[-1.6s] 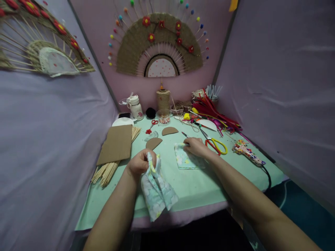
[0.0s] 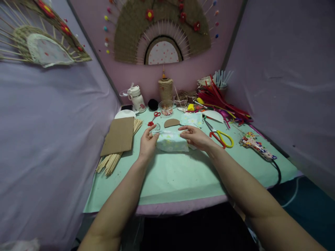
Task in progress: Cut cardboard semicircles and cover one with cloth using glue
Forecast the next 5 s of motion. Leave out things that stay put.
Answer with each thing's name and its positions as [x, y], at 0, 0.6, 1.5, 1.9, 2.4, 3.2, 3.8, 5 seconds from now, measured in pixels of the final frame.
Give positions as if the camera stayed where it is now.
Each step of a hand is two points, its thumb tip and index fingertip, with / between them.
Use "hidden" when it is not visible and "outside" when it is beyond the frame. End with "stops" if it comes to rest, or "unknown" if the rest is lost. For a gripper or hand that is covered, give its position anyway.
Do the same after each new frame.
pale floral cloth piece: [181, 141] [190, 133] [197, 132] stops
pale floral cloth piece: [167, 141] [155, 132] [175, 156] [175, 158] [178, 155] [173, 154] stops
brown cardboard semicircle: [154, 135] [154, 135] [154, 135] [154, 135] [154, 135] [158, 131] [174, 151] [171, 152]
left hand: [161, 132]/[156, 124] [146, 130]/[141, 121] [167, 152]/[166, 138] [165, 156]/[162, 146] [166, 162]/[165, 159] [159, 138]/[154, 124] [170, 158]/[172, 145] [160, 162]/[162, 150]
right hand: [179, 134]/[178, 130] [187, 128]/[188, 125] [186, 151]/[183, 145] [181, 139]/[183, 136] [182, 138]/[179, 139] [176, 138]/[173, 137] [182, 133]/[180, 133] [176, 157]/[174, 153]

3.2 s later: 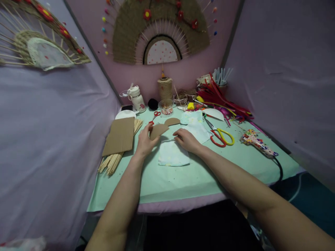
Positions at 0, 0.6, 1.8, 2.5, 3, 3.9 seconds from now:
brown cardboard semicircle: [158, 130] [174, 150] [172, 152] [176, 150] stops
left hand: [159, 137]/[154, 124] [171, 157]/[173, 144] [161, 161]/[163, 149] [171, 154]/[177, 154] stops
right hand: [176, 137]/[174, 136] [182, 132]/[180, 132] [177, 156]/[175, 152] [185, 147]/[181, 147] [185, 148]/[181, 147] [182, 142]/[181, 143]

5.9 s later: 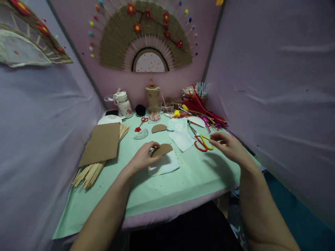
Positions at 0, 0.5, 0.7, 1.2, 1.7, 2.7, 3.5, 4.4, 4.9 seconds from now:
brown cardboard semicircle: [162, 150] [143, 137] [142, 139] [156, 153] [161, 159] [161, 160] [161, 159] [161, 158] [161, 157]
colorful patterned hot glue gun: [230, 142] [229, 145] [232, 143] [205, 155] [177, 158] [176, 158] [181, 156] [186, 157] [186, 157]
left hand: [160, 156]/[160, 147] [141, 138]/[146, 130] [139, 141]/[145, 130] [152, 159]/[162, 142] [157, 166]/[166, 149] [158, 167]/[166, 149] [157, 167]/[166, 149] [157, 165]/[166, 149] [156, 164]/[166, 146]
right hand: [210, 140]/[209, 138] [226, 148]/[234, 143] [229, 146]/[232, 146] [203, 162]/[199, 167] [177, 166]/[181, 172] [176, 164]/[176, 171] [179, 161]/[180, 170] [183, 162]/[179, 165] [184, 162]/[182, 169]

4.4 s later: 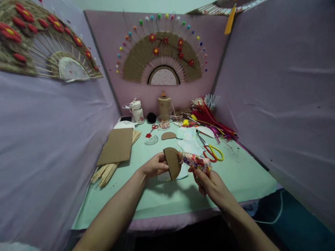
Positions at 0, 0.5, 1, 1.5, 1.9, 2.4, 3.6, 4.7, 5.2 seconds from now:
brown cardboard semicircle: [173, 162] [173, 161] [172, 160] [170, 156] [169, 155] [169, 155] [175, 162] [172, 158] [172, 159]
colorful patterned hot glue gun: [197, 162] [198, 163] [198, 164] [196, 170] [195, 173] [194, 175] [193, 166] [198, 168] [194, 168]
left hand: [169, 169]/[178, 155] [169, 167]/[178, 152] [168, 166]/[177, 150] [168, 163]/[174, 147] [167, 161]/[173, 147] [168, 161]/[173, 147] [173, 169]/[178, 154] [170, 165]/[175, 150] [170, 167]/[176, 151]
right hand: [195, 168]/[189, 172] [196, 168]/[193, 176] [196, 170]/[195, 179] [194, 175]/[196, 186] [193, 179]/[191, 184] [194, 180]/[191, 186] [192, 172]/[192, 179] [196, 174]/[194, 180] [193, 174]/[189, 176]

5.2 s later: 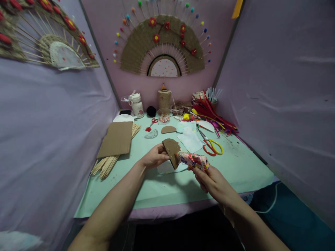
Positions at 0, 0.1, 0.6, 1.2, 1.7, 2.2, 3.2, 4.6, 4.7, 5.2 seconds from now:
brown cardboard semicircle: [172, 152] [172, 152] [170, 147] [173, 154] [174, 157] [174, 157] [172, 157] [170, 158] [170, 158] [174, 158]
colorful patterned hot glue gun: [194, 161] [194, 161] [200, 162] [241, 153] [236, 153] [236, 154] [239, 157] stops
left hand: [170, 159]/[176, 145] [170, 159]/[175, 145] [169, 152]/[172, 140] [171, 161]/[175, 147] [171, 162]/[175, 146] [172, 162]/[175, 148] [162, 153]/[165, 149] [162, 167]/[169, 150] [163, 167]/[168, 150] [172, 163]/[174, 153]
right hand: [193, 167]/[188, 169] [193, 167]/[189, 170] [200, 166]/[192, 174] [240, 158]/[239, 156] [235, 156]/[241, 152] [235, 156]/[241, 152] [182, 159]/[178, 155] [173, 163]/[169, 154] [176, 162]/[173, 152] [181, 167]/[178, 149]

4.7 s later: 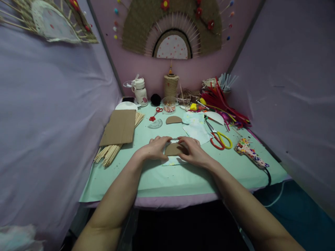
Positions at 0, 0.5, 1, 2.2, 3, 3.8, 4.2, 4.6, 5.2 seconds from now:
pale floral cloth piece: [175, 153] [175, 153] [175, 153] [175, 153] [175, 153] [175, 151] [175, 143] [175, 140] [172, 134]
brown cardboard semicircle: [174, 150] [179, 149] [178, 149] [176, 149] [175, 148] [175, 149] [174, 143] [175, 138] [172, 132]
left hand: [166, 159]/[173, 141] [177, 155]/[179, 144] [178, 155]/[178, 145] [168, 138]/[171, 137] [175, 156]/[179, 141] [167, 137]/[167, 138] [169, 133]/[168, 131] [174, 139]/[175, 135] [172, 135]/[170, 131]
right hand: [181, 154]/[178, 143] [186, 159]/[183, 140] [188, 156]/[186, 143] [197, 150]/[194, 150] [177, 157]/[170, 158] [178, 137]/[178, 139] [177, 140]/[178, 137] [179, 137]/[180, 136] [179, 137]/[183, 139]

